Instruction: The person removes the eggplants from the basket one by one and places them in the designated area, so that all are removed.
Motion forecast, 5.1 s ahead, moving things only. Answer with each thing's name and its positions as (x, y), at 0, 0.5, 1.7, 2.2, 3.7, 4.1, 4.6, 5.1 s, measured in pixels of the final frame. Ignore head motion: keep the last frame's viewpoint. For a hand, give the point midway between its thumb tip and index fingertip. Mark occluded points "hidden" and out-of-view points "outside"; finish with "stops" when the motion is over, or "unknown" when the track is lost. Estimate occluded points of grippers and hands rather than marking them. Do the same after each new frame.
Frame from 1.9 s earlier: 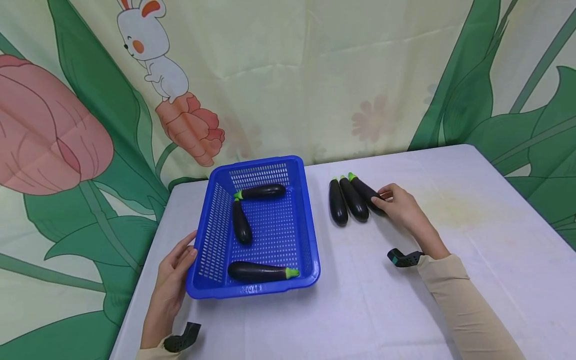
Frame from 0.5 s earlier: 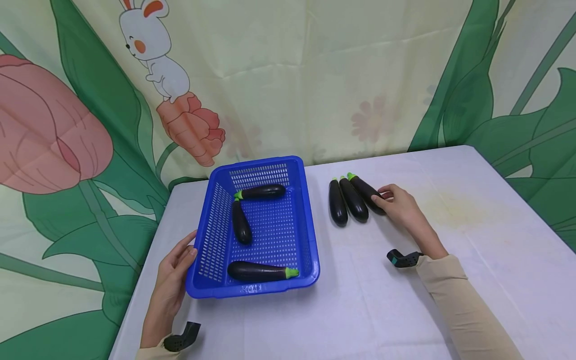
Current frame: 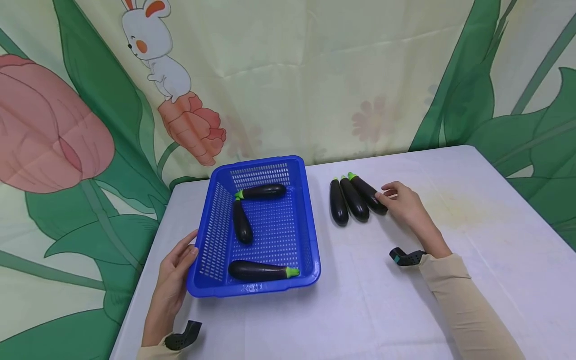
right hand: (385, 191) (381, 178) (324, 176) (292, 168) (261, 184) (266, 188) (268, 196) (264, 195)

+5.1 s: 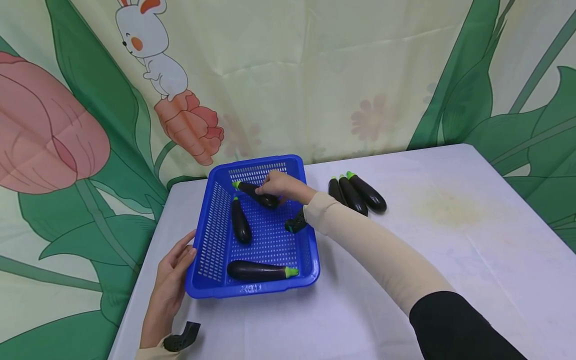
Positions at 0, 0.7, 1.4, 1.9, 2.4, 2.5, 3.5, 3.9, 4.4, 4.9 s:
dark purple eggplant: (257, 194) (268, 184) (321, 168) (351, 169) (372, 172) (378, 173) (379, 185) stops
right hand: (263, 195) (275, 181) (329, 168) (360, 169) (380, 173) (384, 172) (387, 182) (389, 179) (391, 175) (379, 171)

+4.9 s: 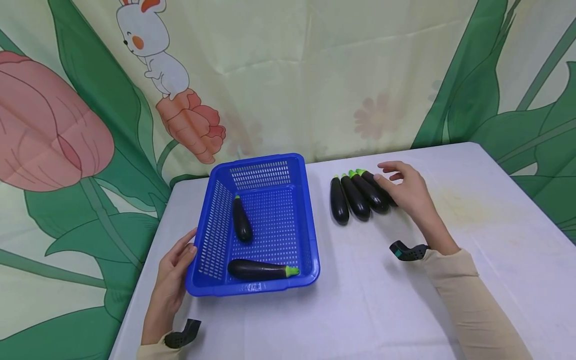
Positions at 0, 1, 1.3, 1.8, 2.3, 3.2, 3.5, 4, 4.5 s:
right hand: (381, 170) (325, 206) (306, 224) (282, 248) (273, 263) (271, 274) (271, 276) (271, 275) (270, 263)

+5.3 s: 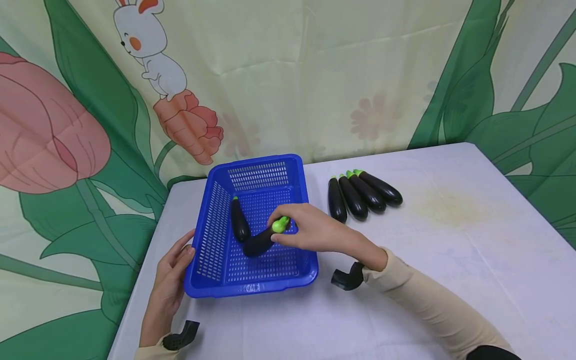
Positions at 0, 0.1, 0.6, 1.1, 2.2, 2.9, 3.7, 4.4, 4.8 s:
dark purple eggplant: (264, 239) (264, 234) (291, 208) (342, 178) (405, 162) (395, 175) (388, 182) stops
right hand: (274, 235) (276, 230) (307, 196) (356, 163) (402, 142) (383, 161) (375, 171) (379, 168) (380, 161)

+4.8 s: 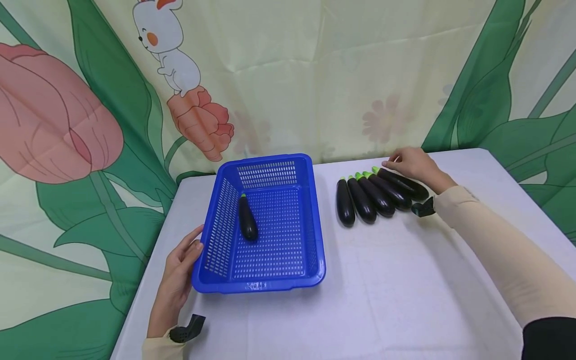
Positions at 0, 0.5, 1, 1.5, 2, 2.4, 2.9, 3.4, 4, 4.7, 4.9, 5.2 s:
dark purple eggplant: (248, 218) (248, 218) (248, 218) (248, 218) (248, 218) (248, 218) (248, 218) (246, 218) (246, 219) (246, 213) (251, 211) (257, 204)
right hand: (391, 164) (371, 154) (341, 161) (307, 171) (275, 187) (260, 202) (251, 208) (247, 218) (249, 217) (248, 220) (252, 219) (261, 209)

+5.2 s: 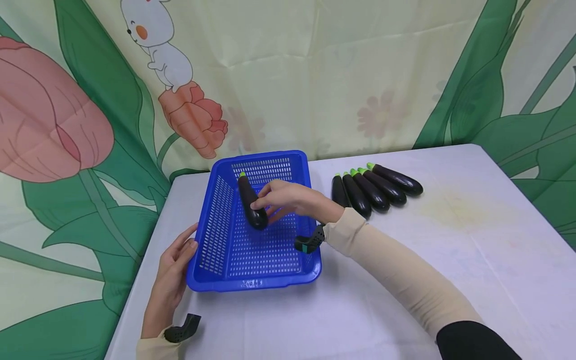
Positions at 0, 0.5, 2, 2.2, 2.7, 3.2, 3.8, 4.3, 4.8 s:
dark purple eggplant: (252, 202) (274, 185) (370, 154) (378, 152) (393, 154) (400, 165) (401, 168) (401, 174) (401, 176)
right hand: (256, 207) (282, 188) (381, 156) (389, 153) (404, 154) (417, 165) (414, 168) (412, 172) (412, 176)

